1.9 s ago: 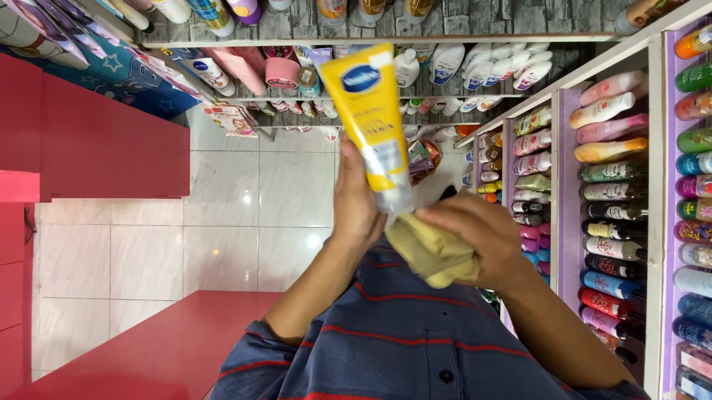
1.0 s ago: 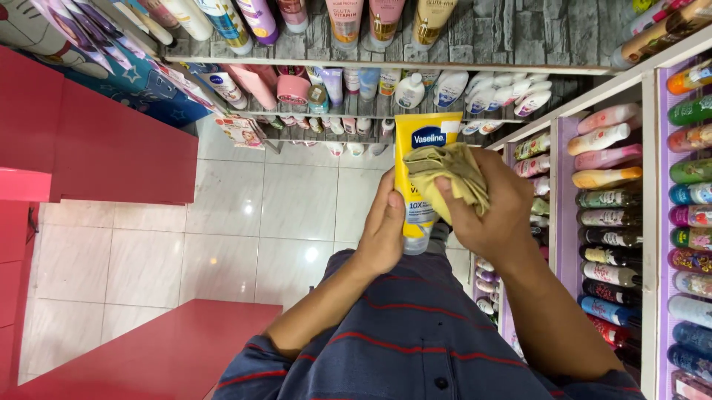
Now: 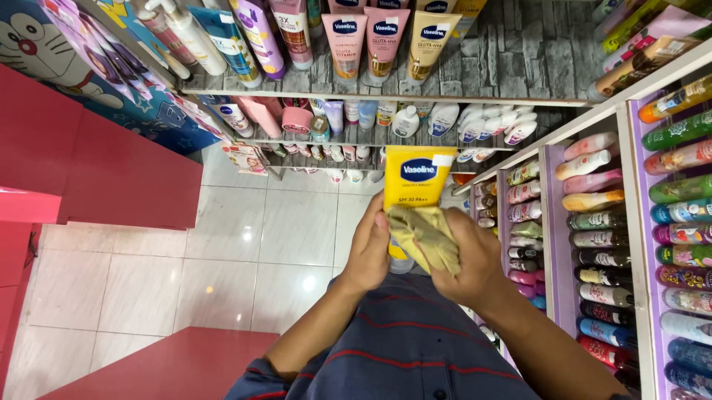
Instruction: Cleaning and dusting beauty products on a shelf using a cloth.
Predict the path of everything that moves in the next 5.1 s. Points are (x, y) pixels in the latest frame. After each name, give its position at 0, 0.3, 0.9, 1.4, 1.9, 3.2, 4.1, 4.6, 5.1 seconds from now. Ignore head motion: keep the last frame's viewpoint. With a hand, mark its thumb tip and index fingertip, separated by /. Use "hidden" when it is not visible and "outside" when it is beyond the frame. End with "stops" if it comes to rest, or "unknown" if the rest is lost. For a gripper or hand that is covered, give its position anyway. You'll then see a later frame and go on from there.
yellow Vaseline lotion tube: (409, 204) (401, 204) (402, 210) (403, 222) (415, 229) (406, 216) (396, 230) (420, 209) (461, 215)
yellow-green dusting cloth: (426, 237) (458, 203) (405, 258) (441, 223) (460, 202) (412, 255) (426, 234) (447, 237) (490, 224)
left hand: (374, 213)/(402, 181) (362, 209)/(396, 185) (372, 206)/(406, 180) (374, 222)/(411, 207) (391, 229)/(424, 203) (385, 217)/(411, 200) (371, 224)/(399, 198) (395, 207)/(418, 184) (442, 209)/(458, 186)
right hand: (421, 237)/(434, 217) (453, 199)/(453, 181) (374, 278)/(394, 230) (425, 216)/(439, 206) (439, 195)/(460, 184) (399, 251)/(412, 228) (411, 232)/(421, 226) (435, 240)/(450, 223) (476, 223)/(490, 207)

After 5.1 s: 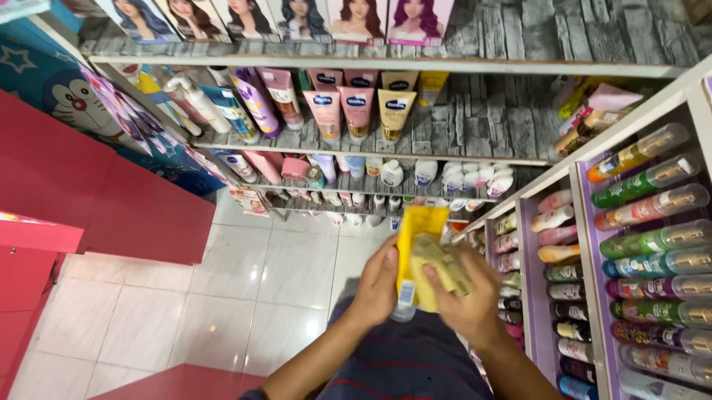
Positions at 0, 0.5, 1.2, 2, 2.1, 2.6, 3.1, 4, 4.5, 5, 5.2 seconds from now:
yellow Vaseline lotion tube: (414, 259) (412, 252) (415, 249) (421, 251) (417, 251) (409, 250) (410, 245) (418, 252) (418, 252) (408, 241) (411, 245)
yellow-green dusting cloth: (438, 269) (441, 263) (430, 267) (459, 223) (452, 235) (443, 239) (442, 239) (463, 219) (467, 225) (438, 261) (454, 250)
left hand: (394, 252)/(414, 232) (386, 245)/(411, 223) (388, 240)/(417, 223) (399, 238)/(427, 220) (395, 237)/(423, 220) (384, 240)/(411, 218) (385, 238)/(412, 217) (388, 242)/(419, 222) (419, 264)/(420, 220) (381, 232)/(400, 213) (385, 236)/(402, 212)
right hand: (426, 267)/(438, 253) (427, 254)/(445, 251) (415, 257)/(437, 260) (444, 212)/(459, 214) (444, 229)/(451, 228) (431, 231)/(447, 230) (429, 232)/(447, 227) (450, 210)/(463, 211) (451, 221)/(471, 216) (421, 250)/(440, 244) (436, 239)/(456, 227)

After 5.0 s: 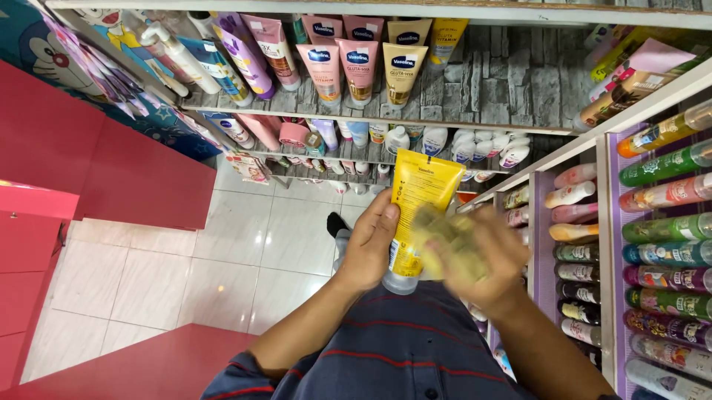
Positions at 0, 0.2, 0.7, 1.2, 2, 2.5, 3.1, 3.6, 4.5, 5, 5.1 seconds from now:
yellow Vaseline lotion tube: (416, 220) (419, 224) (421, 231) (418, 217) (415, 239) (408, 236) (406, 224) (405, 229) (398, 208) (406, 227) (406, 227)
yellow-green dusting cloth: (448, 243) (466, 232) (495, 215) (431, 250) (445, 217) (445, 225) (438, 235) (443, 222) (437, 246) (453, 228) (459, 221)
left hand: (387, 209)/(408, 188) (391, 214)/(410, 188) (393, 218)/(416, 199) (400, 213)/(414, 177) (393, 224)/(427, 208) (387, 225)/(417, 188) (385, 218)/(411, 182) (378, 222)/(405, 185) (374, 207)/(394, 180) (385, 210)/(406, 190) (380, 209)/(405, 193)
right hand: (430, 231)/(451, 225) (447, 220)/(470, 206) (471, 208)/(500, 191) (410, 246)/(436, 220) (431, 209)/(453, 195) (433, 217)/(454, 206) (421, 221)/(441, 213) (437, 208)/(449, 200) (431, 233)/(437, 225) (439, 217)/(454, 203) (441, 220)/(457, 206)

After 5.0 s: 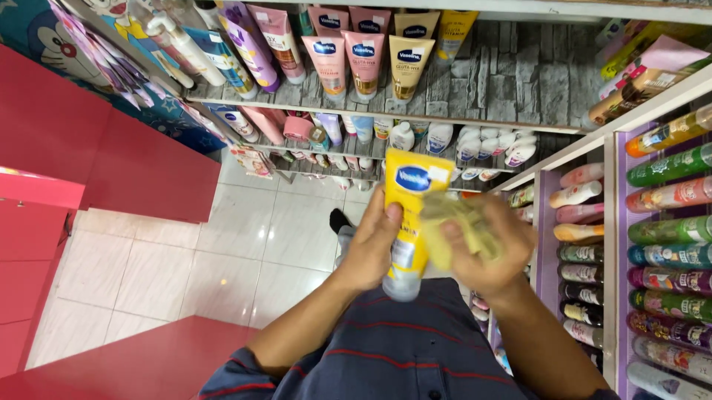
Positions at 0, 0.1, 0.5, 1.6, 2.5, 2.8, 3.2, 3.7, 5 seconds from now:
yellow Vaseline lotion tube: (409, 226) (410, 225) (413, 231) (411, 232) (422, 238) (415, 224) (412, 228) (401, 231) (395, 208)
yellow-green dusting cloth: (457, 228) (463, 221) (473, 212) (445, 231) (466, 217) (435, 259) (424, 267) (436, 242) (437, 269)
left hand: (389, 208)/(410, 188) (384, 207)/(409, 191) (391, 209)/(420, 199) (392, 224)/(428, 191) (410, 231)/(437, 201) (393, 222)/(424, 191) (391, 217)/(429, 191) (381, 224)/(420, 197) (378, 198)/(394, 176)
right hand: (443, 216)/(459, 203) (445, 220)/(462, 206) (461, 207)/(478, 192) (435, 225)/(446, 208) (452, 206)/(472, 199) (422, 248)/(441, 233) (412, 262)/(426, 247) (421, 232)/(437, 222) (420, 268)/(430, 236)

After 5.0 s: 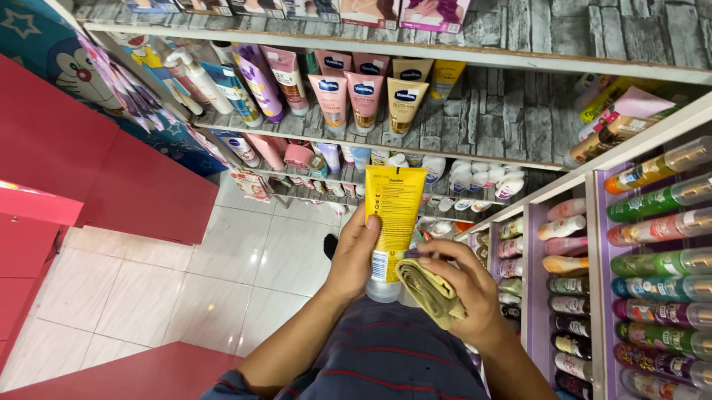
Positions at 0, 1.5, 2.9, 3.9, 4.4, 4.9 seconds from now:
yellow Vaseline lotion tube: (390, 231) (363, 215) (370, 225) (352, 242) (356, 245) (361, 255)
yellow-green dusting cloth: (429, 291) (368, 254) (365, 275) (355, 260) (355, 254) (354, 250)
left hand: (375, 221)/(391, 201) (346, 212)/(380, 187) (342, 217)/(375, 197) (333, 238)/(365, 214) (333, 248)/(359, 216) (340, 244)/(353, 198)
right hand: (413, 291)/(423, 259) (359, 245)/(367, 222) (357, 273)/(366, 243) (350, 252)/(357, 226) (344, 247)/(359, 219) (342, 241)/(361, 213)

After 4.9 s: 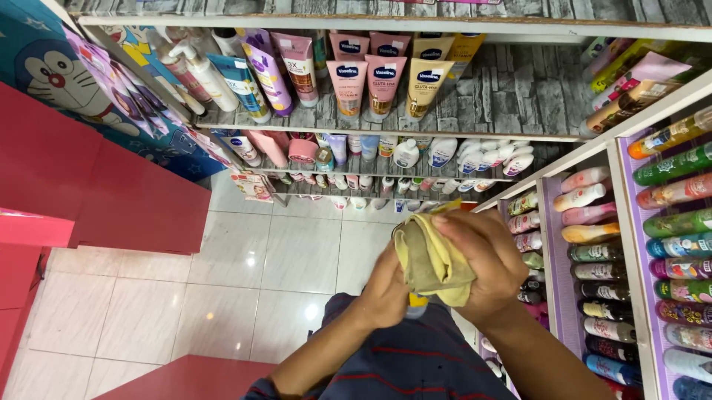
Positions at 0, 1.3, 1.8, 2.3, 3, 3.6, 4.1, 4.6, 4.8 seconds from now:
yellow Vaseline lotion tube: (423, 260) (417, 247) (404, 233) (408, 236) (404, 228) (406, 227) (414, 249) (416, 257) (410, 255)
yellow-green dusting cloth: (433, 259) (439, 261) (418, 290) (437, 279) (424, 300) (434, 289) (447, 255) (452, 239) (430, 278)
left hand: (402, 252)/(404, 202) (394, 250)/(415, 207) (368, 230)/(384, 193) (394, 239)/(410, 211) (380, 222)/(388, 185) (381, 218)/(388, 183) (390, 235)/(401, 191) (394, 246)/(425, 212) (385, 244)/(409, 208)
right hand: (419, 251)/(433, 220) (418, 267)/(439, 224) (404, 287)/(417, 256) (421, 277)/(438, 243) (413, 311)/(419, 265) (421, 282)/(426, 245) (430, 262)/(438, 212) (431, 239)/(452, 200) (419, 275)/(430, 240)

